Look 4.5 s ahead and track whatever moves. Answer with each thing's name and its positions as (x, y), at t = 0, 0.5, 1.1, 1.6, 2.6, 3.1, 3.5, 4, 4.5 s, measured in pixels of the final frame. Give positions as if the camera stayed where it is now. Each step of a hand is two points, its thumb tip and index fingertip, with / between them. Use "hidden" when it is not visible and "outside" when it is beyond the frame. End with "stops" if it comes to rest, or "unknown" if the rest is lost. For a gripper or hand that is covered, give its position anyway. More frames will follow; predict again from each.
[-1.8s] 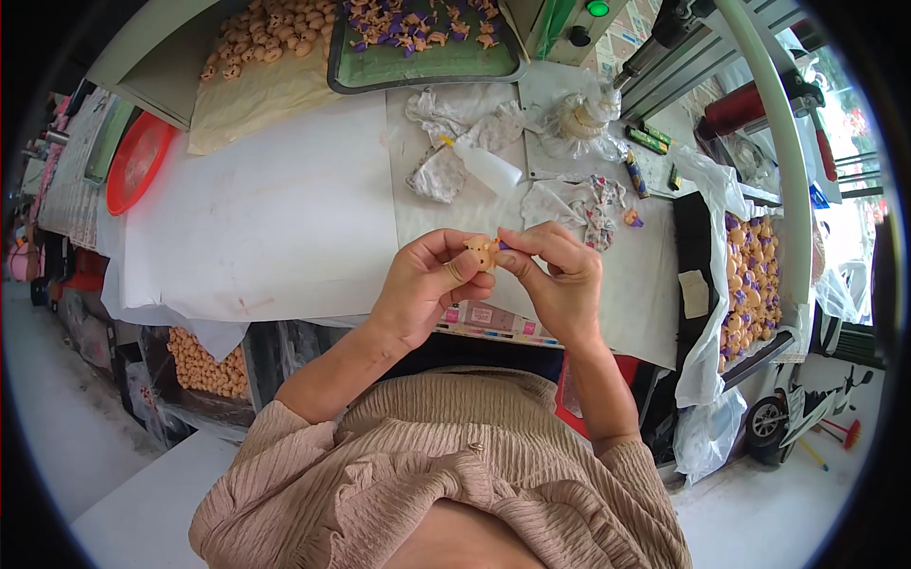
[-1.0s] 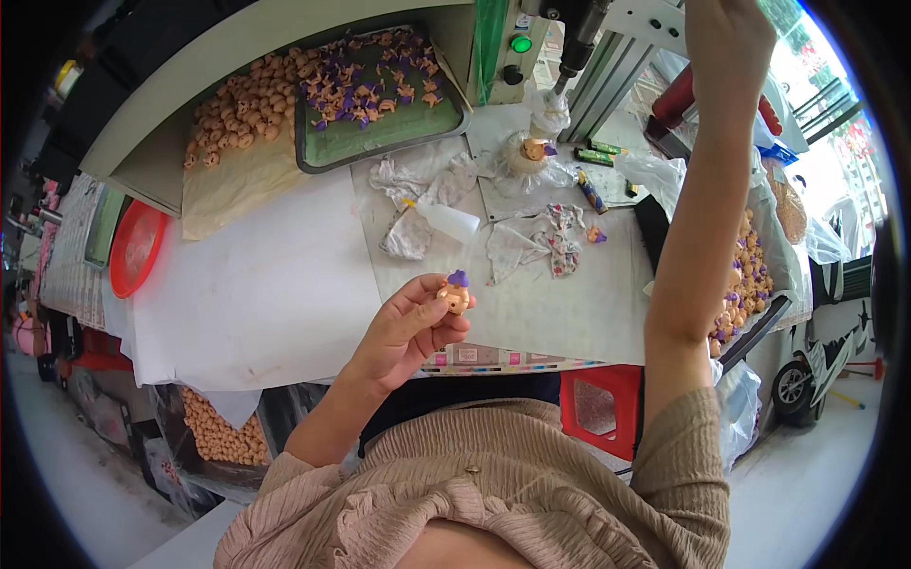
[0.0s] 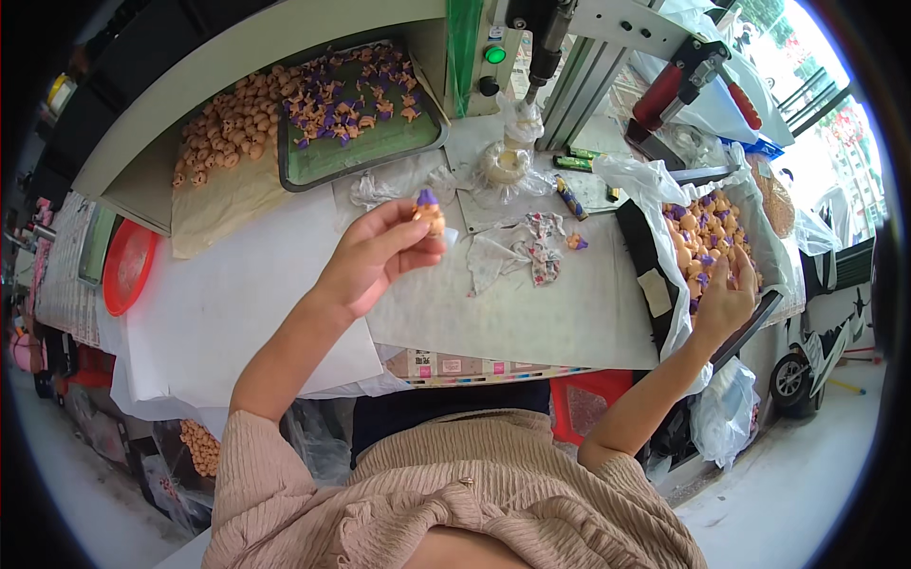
long cream press lever: hidden hidden hidden (706, 46) (645, 99) stops
small peach and purple doll: (428, 213) (518, 161) (518, 163) (504, 161) hidden hidden hidden hidden hidden
left hand: (420, 222)/(431, 211) (519, 167)/(508, 149) (514, 177)/(507, 154) (507, 174)/(503, 150) (267, 75)/(272, 55) (292, 55)/(289, 48) (297, 62)/(294, 53) (320, 78)/(317, 73) (325, 91)/(320, 93)
right hand: (726, 256)/(735, 251) (641, 248)/(643, 236) outside (785, 29)/outside (464, 289)/(454, 275) (446, 217)/(434, 204) (457, 231)/(446, 219) (466, 267)/(454, 255) (458, 312)/(445, 301)

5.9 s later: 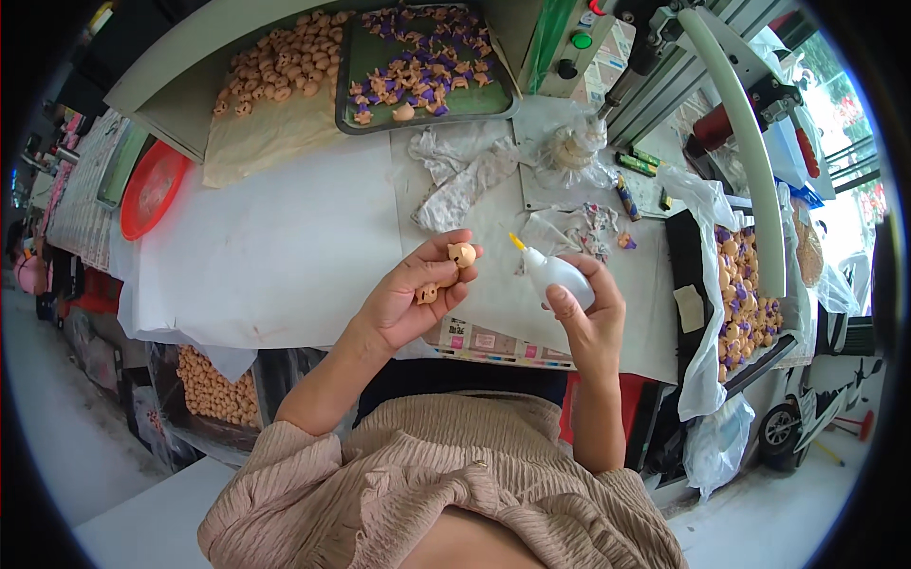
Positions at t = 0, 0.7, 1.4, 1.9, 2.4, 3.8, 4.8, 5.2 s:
white glue bottle with yellow nozzle: (558, 279) (567, 316) (558, 310) (566, 318) (561, 319) (559, 297) (492, 214) (492, 214)
peach doll head: (461, 255) (485, 273) (488, 273) (491, 273) (494, 274) (473, 268) (371, 269) (364, 248)
peach doll head: (426, 293) (450, 309) (450, 306) (453, 306) (455, 308) (437, 306) (338, 318) (335, 302)
left hand: (451, 263)/(464, 235) (473, 269)/(489, 255) (473, 273)/(488, 257) (476, 275)/(490, 257) (479, 279)/(491, 255) (456, 270)/(474, 252) (345, 266)/(369, 241) (344, 257)/(363, 229)
right hand: (542, 287)/(553, 263) (544, 324)/(575, 298) (531, 312)/(559, 289) (543, 315)/(572, 295) (540, 317)/(568, 296) (540, 298)/(564, 284) (413, 94)/(421, 87) (404, 99)/(404, 85)

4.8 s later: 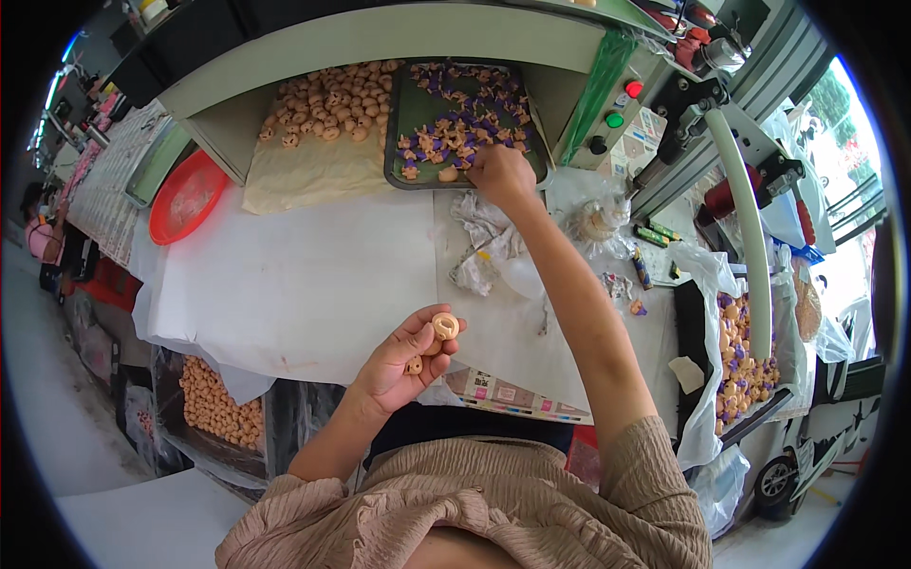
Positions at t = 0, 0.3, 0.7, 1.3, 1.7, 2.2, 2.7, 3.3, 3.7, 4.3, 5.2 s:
long cream press lever: (749, 220) (749, 220) (749, 220) (749, 220) (749, 220) hidden hidden hidden hidden hidden (809, 237)
small peach and purple doll: hidden hidden hidden hidden hidden (633, 235) (637, 233) (761, 356) hidden hidden hidden
peach doll head: (446, 327) (438, 308) (474, 312) (511, 329) (525, 316) (549, 318) (540, 294) (596, 289) (628, 259) (642, 242) (633, 244)
purple doll body: hidden (475, 168) (500, 308) (529, 327) (538, 306) (553, 301) (542, 277) (596, 273) (629, 243) hidden hidden
peach doll head: (413, 366) (409, 351) (442, 344) (468, 346) (487, 347) (512, 348) (506, 326) (567, 315) hidden hidden hidden
left hand: (425, 323)/(444, 303) (422, 314)/(437, 291) (461, 316)/(475, 295) (510, 332)/(515, 317) (515, 313)/(522, 309) (538, 315)/(546, 306) (531, 294)/(539, 282) (593, 289)/(594, 274) (627, 257)/(625, 252) (642, 246)/(641, 230) (625, 244)/(624, 230)
right hand: (477, 170)/(483, 164) (475, 178)/(476, 165) (496, 317)/(497, 297) (527, 336)/(530, 319) (618, 267)/(619, 250) (766, 121)/(775, 101) (633, 240)/(640, 228) (752, 361)/(761, 355) (762, 379)/(770, 373) (743, 325)/(747, 315) (838, 261)/(829, 220)

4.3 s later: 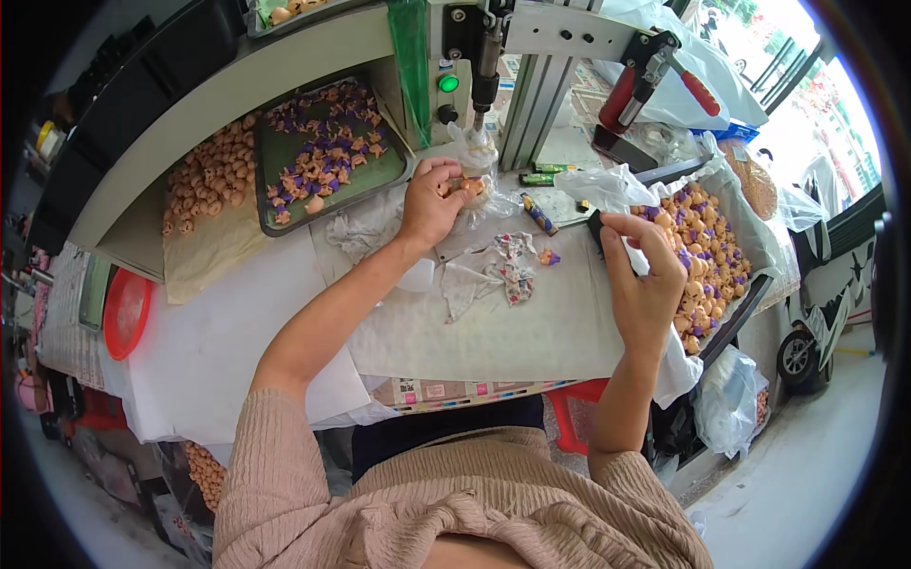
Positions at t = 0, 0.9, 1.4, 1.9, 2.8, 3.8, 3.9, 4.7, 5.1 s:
white glue bottle with yellow nozzle: (414, 276) (414, 276) (414, 276) (422, 275) (475, 318) (467, 324) stops
long cream press lever: hidden (655, 71) (575, 102) stops
peach doll head: hidden hidden (341, 280) (307, 316) (346, 330) (347, 324) stops
peach doll head: hidden hidden (324, 312) (295, 355) (331, 365) stops
left hand: (473, 193)/(465, 176) (446, 200)/(443, 185) (326, 265)/(354, 261) (296, 316)/(307, 294) (340, 334)/(347, 309) (340, 331)/(346, 309) (340, 332)/(346, 309) (348, 338)/(346, 310) (349, 337)/(346, 309)
right hand: (613, 232)/(614, 217) (603, 14)/outside (403, 273)/(403, 236) (373, 300)/(378, 270) (389, 339)/(412, 315) (383, 335)/(404, 315) (383, 336)/(404, 316) (383, 340)/(402, 318) (391, 337)/(409, 319)

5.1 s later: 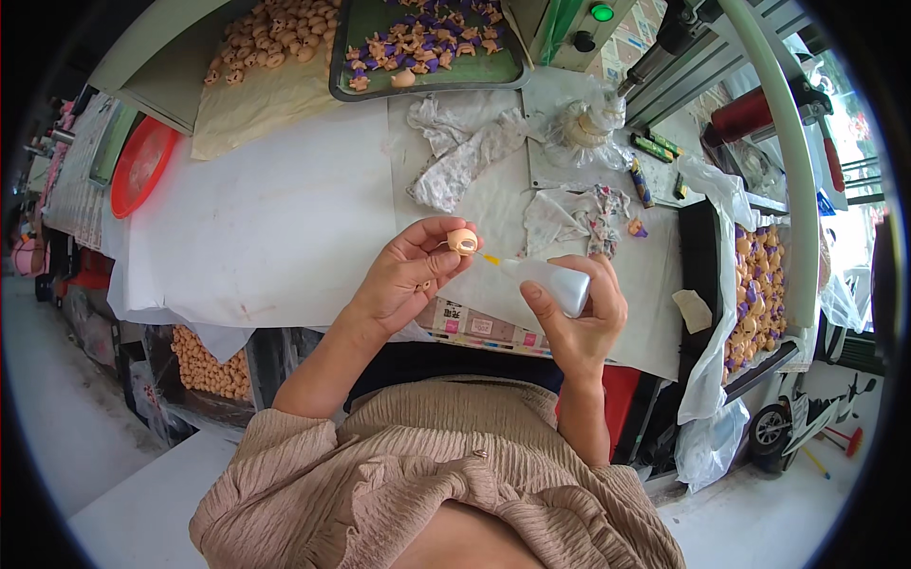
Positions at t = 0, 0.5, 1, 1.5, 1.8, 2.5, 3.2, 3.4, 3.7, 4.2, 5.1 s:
white glue bottle with yellow nozzle: (551, 283) (511, 219) (493, 203) stops
peach doll head: hidden hidden hidden hidden hidden hidden hidden hidden hidden (634, 119) (783, 348)
peach doll head: (461, 242) (442, 241) (366, 244) (333, 274) (346, 235) (452, 274) (450, 284) (469, 273) (487, 253) (444, 235) (597, 229)
purple doll body: hidden hidden hidden hidden (421, 106) (485, 272) (476, 291) (497, 278) (500, 231) (448, 209) (594, 202)
peach doll head: (424, 284) (402, 290) (327, 302) (301, 333) (316, 294) hidden hidden hidden (423, 297) (390, 283) (548, 268)
left hand: (453, 259)/(461, 222) (428, 253)/(438, 215) (347, 261)/(363, 214) (318, 290)/(333, 243) (326, 249)/(350, 212) (445, 287)/(460, 248) (429, 276)/(455, 259) (445, 274)/(481, 256) (466, 248)/(495, 223) (428, 237)/(455, 210) (587, 232)/(596, 203)
right hand: (526, 283)/(556, 268) (499, 228)/(527, 209) (448, 99)/(448, 83) (434, 40)/(421, 32) (413, 110)/(407, 99) (480, 284)/(482, 259) (463, 300)/(471, 275) (493, 292)/(502, 253) unknown

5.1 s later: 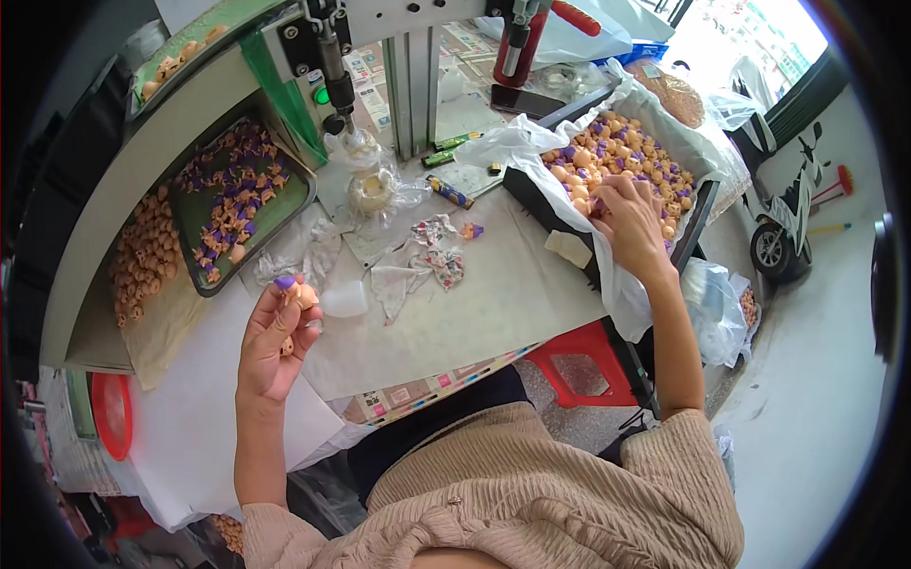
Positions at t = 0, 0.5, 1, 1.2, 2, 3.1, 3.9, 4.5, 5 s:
white glue bottle with yellow nozzle: (342, 299) (342, 299) (342, 299) (342, 299) (342, 299) (356, 289) (402, 278) (411, 269) (397, 306)
long cream press lever: hidden hidden hidden hidden outside (393, 67) stops
peach doll head: (303, 296) (319, 281) (342, 184) (349, 180) (324, 189) hidden hidden hidden hidden
purple doll body: (286, 283) (301, 269) hidden hidden hidden hidden hidden hidden hidden
peach doll head: (286, 346) (295, 335) hidden hidden hidden (227, 373) (249, 361) (233, 360) (254, 374)
left hand: (290, 306)/(294, 280) (305, 290)/(310, 266) (344, 189)/(338, 182) (347, 186)/(335, 174) (340, 199)/(324, 185) (215, 377)/(222, 352) (243, 367)/(249, 344) (235, 363)/(236, 344) (247, 382)/(254, 358)
right hand: (603, 218)/(605, 198) (641, 156)/(646, 156) (576, 137)/(571, 124) (507, 178)/(496, 159) unknown

